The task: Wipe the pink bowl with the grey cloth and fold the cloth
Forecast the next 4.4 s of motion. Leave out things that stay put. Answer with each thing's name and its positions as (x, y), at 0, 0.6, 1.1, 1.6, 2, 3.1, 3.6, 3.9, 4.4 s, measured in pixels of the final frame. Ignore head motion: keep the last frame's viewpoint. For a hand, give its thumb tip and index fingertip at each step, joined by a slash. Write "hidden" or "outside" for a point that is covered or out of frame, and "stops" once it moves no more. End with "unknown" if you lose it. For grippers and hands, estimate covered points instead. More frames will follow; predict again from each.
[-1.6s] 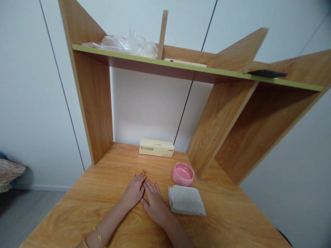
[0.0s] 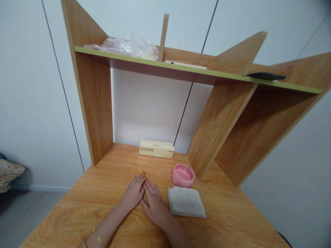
left hand: (141, 188)/(147, 179) (141, 188)/(147, 179) (141, 188)/(147, 179) (141, 188)/(147, 179) (141, 187)/(147, 179) (141, 188)/(147, 179) (140, 188)/(147, 179) (149, 185)/(151, 184) (160, 208)/(156, 216)
right hand: (144, 202)/(142, 185) (144, 202)/(142, 185) (144, 202)/(142, 185) (144, 202)/(142, 185) (144, 202)/(142, 185) (144, 202)/(142, 185) (146, 199)/(142, 182) (177, 169)/(175, 165) (185, 173)/(187, 170)

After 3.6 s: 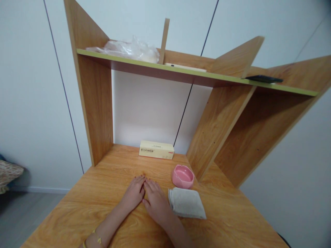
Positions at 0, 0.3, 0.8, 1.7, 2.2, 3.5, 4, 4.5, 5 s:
pink bowl: (183, 177) (183, 177) (181, 177) (124, 168) stops
folded grey cloth: (187, 203) (187, 203) (187, 203) (187, 203) (187, 203) (146, 190) (119, 191) stops
left hand: (140, 189)/(147, 180) (149, 186)/(151, 185) (161, 209)/(156, 217) unknown
right hand: (146, 200)/(142, 183) (177, 170)/(176, 166) (185, 174)/(187, 171) (133, 167)/(131, 173) unknown

